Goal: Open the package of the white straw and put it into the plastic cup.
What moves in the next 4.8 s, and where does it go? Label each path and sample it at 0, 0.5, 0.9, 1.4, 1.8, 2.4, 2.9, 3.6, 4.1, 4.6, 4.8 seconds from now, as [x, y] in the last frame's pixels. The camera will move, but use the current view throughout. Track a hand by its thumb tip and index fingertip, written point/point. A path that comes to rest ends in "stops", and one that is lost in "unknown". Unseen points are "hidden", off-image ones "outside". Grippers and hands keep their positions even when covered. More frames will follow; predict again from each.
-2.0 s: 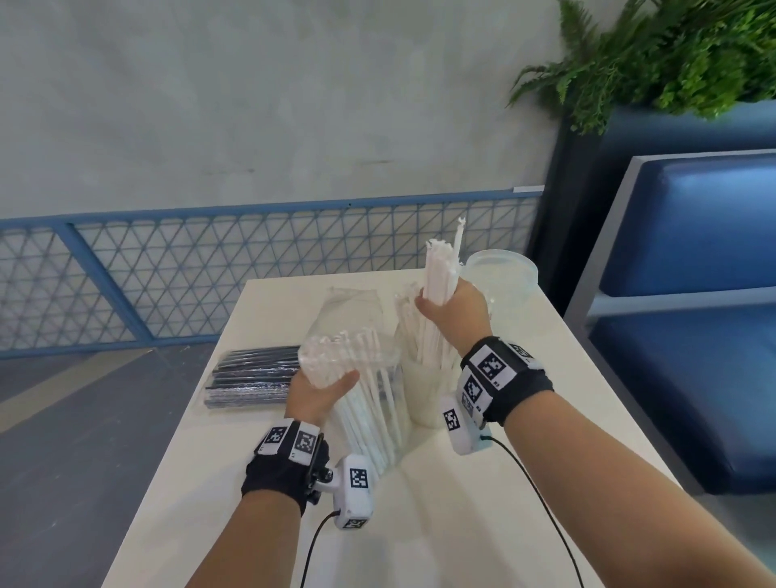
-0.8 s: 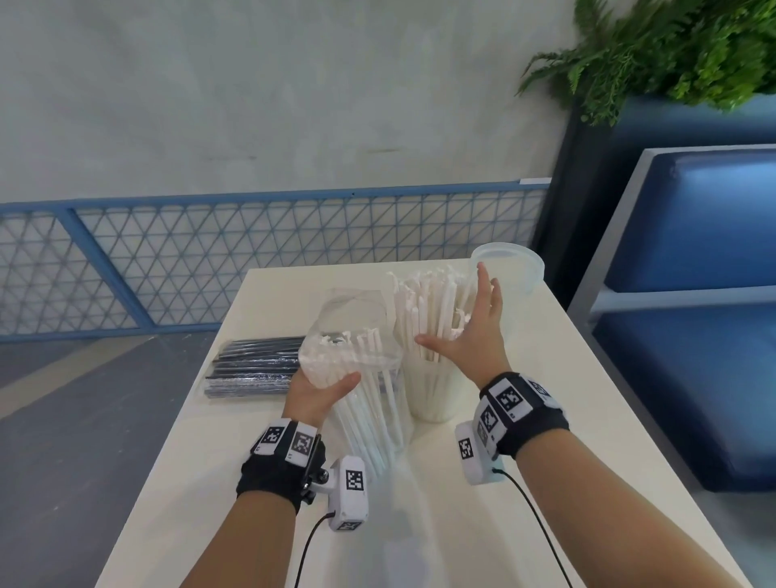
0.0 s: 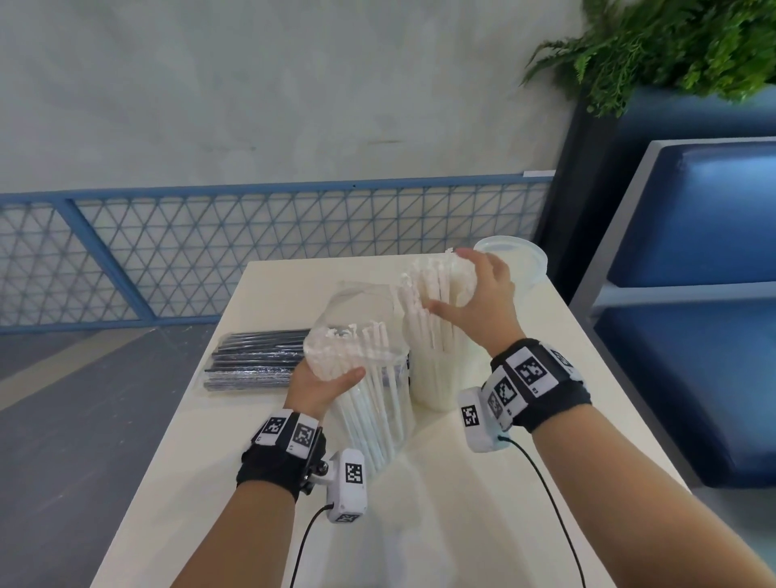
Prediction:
thick bunch of white wrapped straws: [366, 388] [354, 396] [352, 400] [354, 381] [370, 371] [378, 359] [377, 361] [373, 362] [381, 357] [398, 351] [399, 339]
clear plastic bag: [361, 371] [353, 387] [355, 396] [362, 397] [368, 396] [365, 388] [366, 389] [367, 390] [366, 387] [368, 364] [370, 352]
left hand: [363, 372]/[346, 346] [357, 388]/[339, 354] [373, 417]/[353, 352] [380, 425]/[346, 322] [384, 423]/[355, 329] [352, 332]/[352, 341] [345, 326]/[350, 335] [336, 335]/[340, 345] [344, 330]/[346, 339] [342, 320]/[367, 327] [368, 346]/[376, 337]
right hand: [428, 302]/[455, 257] [381, 334]/[371, 324] [345, 388]/[338, 348] [336, 398]/[340, 362] [348, 394]/[349, 367] [352, 369]/[370, 328] [349, 359]/[367, 341] [341, 369]/[352, 345] [348, 352]/[368, 341] [376, 320]/[387, 307] [382, 296]/[392, 282]

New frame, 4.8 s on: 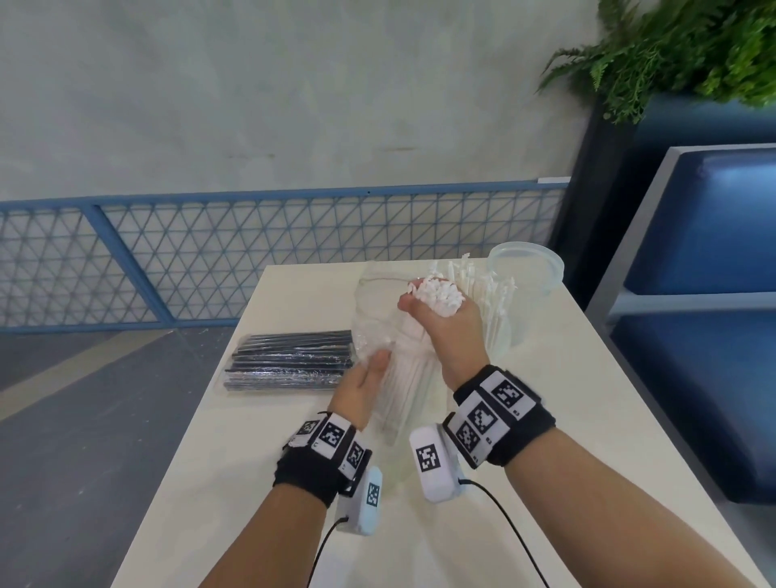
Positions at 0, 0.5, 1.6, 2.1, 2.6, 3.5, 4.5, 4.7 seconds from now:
thick bunch of white wrapped straws: [417, 342] [418, 305] [487, 241] [471, 296] [450, 298] [449, 308] stops
clear plastic bag: [388, 354] [381, 342] [354, 358] [366, 346] [362, 351] [397, 418] [561, 475] [575, 468]
left hand: [387, 348]/[394, 339] [422, 383]/[389, 350] [367, 366]/[365, 370] [383, 355]/[378, 357] [379, 366]/[374, 366] [348, 407]/[280, 404] [473, 428]/[498, 428] [493, 434]/[509, 418]
right hand: [402, 299]/[412, 286] [401, 262]/[412, 252] [458, 234]/[482, 219] [445, 299]/[469, 285] [435, 276]/[463, 249] [465, 429]/[460, 417] [638, 423]/[657, 376] [579, 486]/[598, 432]

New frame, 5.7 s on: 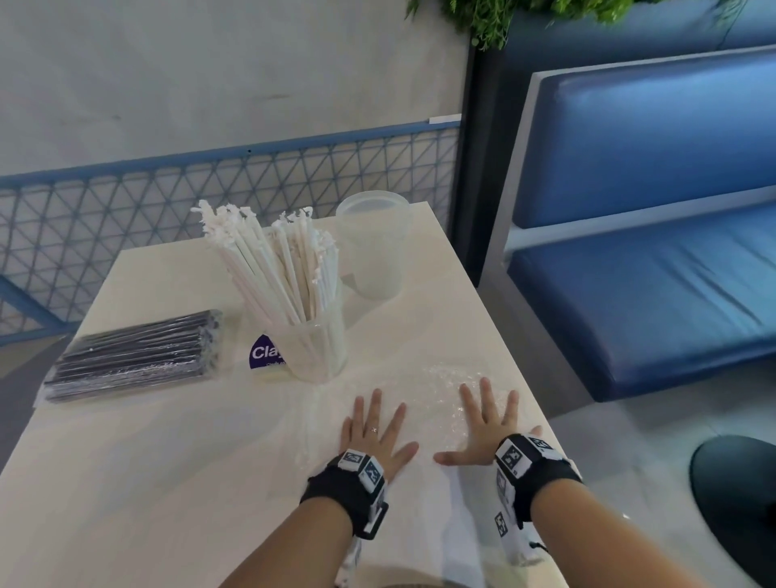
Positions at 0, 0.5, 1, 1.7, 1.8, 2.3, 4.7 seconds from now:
bunch of white wrapped straws: [308, 276] [308, 276] [308, 276] [285, 240] [280, 236] [253, 252] [265, 281]
thick bunch of white wrapped straws: [258, 276] [258, 276] [258, 276] [271, 241] [264, 238] [242, 253] [263, 282]
clear plastic bag: [430, 415] [346, 439] stops
left hand: [415, 448]/[401, 403] [387, 422]/[359, 390] [262, 329]/[209, 246] [295, 288]/[258, 220] [289, 280]/[252, 211] [266, 273]/[228, 217] unknown
right hand: [433, 463]/[465, 391] [452, 430]/[482, 384] [288, 321]/[346, 231] [251, 263]/[286, 210] [247, 253]/[277, 203] [229, 254]/[250, 208] unknown

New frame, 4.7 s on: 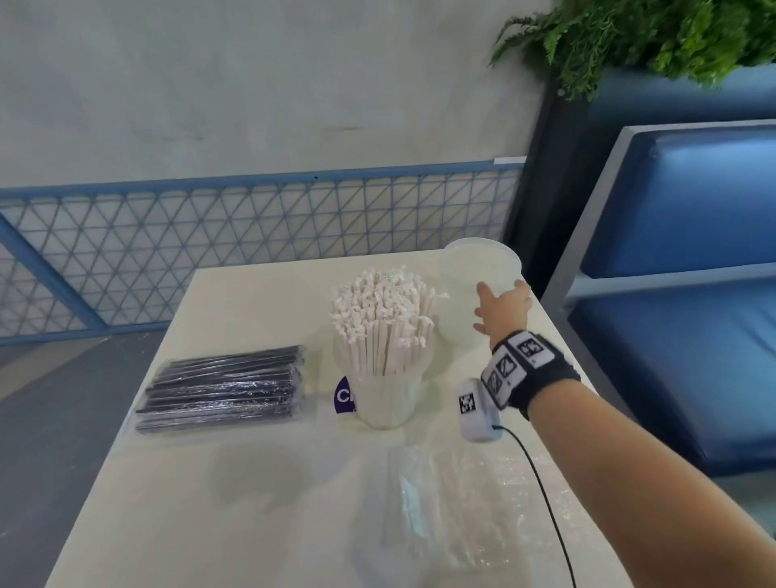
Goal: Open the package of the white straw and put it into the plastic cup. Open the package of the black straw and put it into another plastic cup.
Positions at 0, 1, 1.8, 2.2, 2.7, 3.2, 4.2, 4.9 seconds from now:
clear pack of black straws: [222, 388] [222, 388] [222, 388] [206, 389] [198, 388] [180, 444] outside [330, 541]

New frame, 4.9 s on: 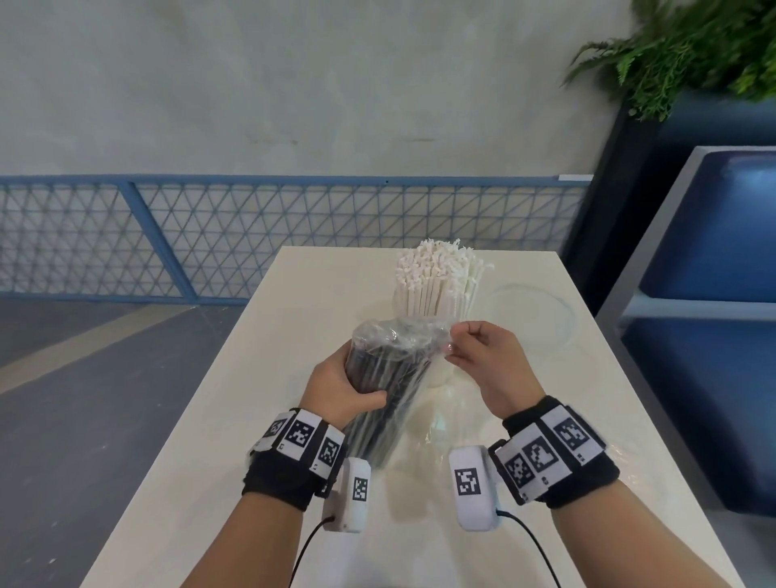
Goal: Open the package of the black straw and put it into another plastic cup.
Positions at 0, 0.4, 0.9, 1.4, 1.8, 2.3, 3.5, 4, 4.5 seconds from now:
clear pack of black straws: [386, 390] [372, 395] [375, 390] [372, 396] [378, 396] [378, 392] [371, 396] [375, 383] [370, 373]
left hand: [385, 391]/[378, 357] [368, 387]/[363, 358] [373, 384]/[373, 357] [368, 394]/[369, 363] [370, 403]/[378, 368] [365, 403]/[374, 362] [387, 401]/[376, 355] [381, 382]/[374, 344] [373, 380]/[361, 345]
right hand: [451, 330]/[450, 330] [429, 358]/[420, 331] [436, 313]/[436, 316] [398, 338]/[406, 323] [418, 304]/[427, 294] [411, 307]/[394, 290] [362, 363]/[352, 342] [384, 312]/[381, 312] [400, 287]/[421, 259]

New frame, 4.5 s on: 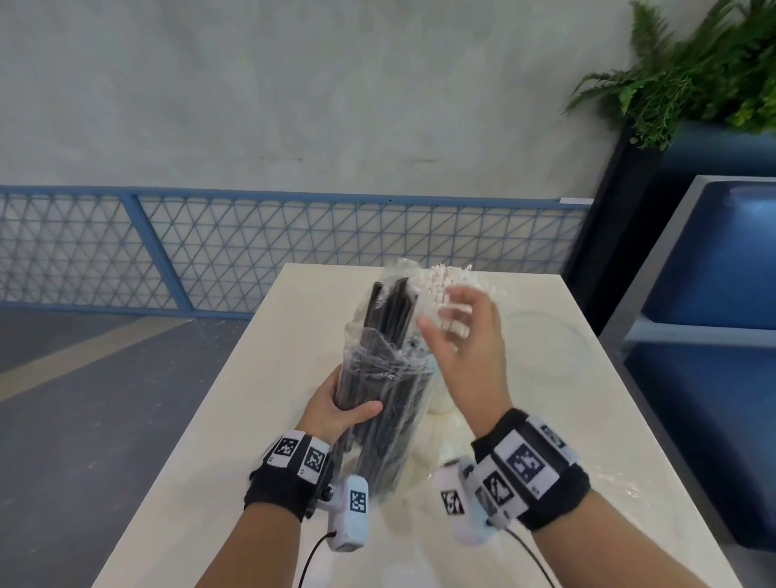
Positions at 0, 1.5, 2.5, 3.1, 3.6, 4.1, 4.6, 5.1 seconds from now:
clear pack of black straws: [381, 402] [402, 391] [401, 390] [406, 387] [407, 390] stops
bunch of black straws: [393, 313] [432, 318] [430, 315] [427, 312] [428, 314] [431, 313] [440, 311] [441, 305]
left hand: [385, 411]/[371, 372] [399, 315]/[401, 310] [394, 306]/[392, 315] [388, 303]/[388, 310] [390, 308]/[386, 317] [387, 312]/[384, 320] [373, 295]/[373, 302] [414, 388]/[404, 356]
right hand: [418, 317]/[440, 289] [400, 317]/[407, 306] [393, 301]/[413, 295] [394, 301]/[415, 290] [398, 311]/[413, 286] [400, 305]/[412, 284] [414, 293]/[430, 274] [413, 284]/[427, 259]

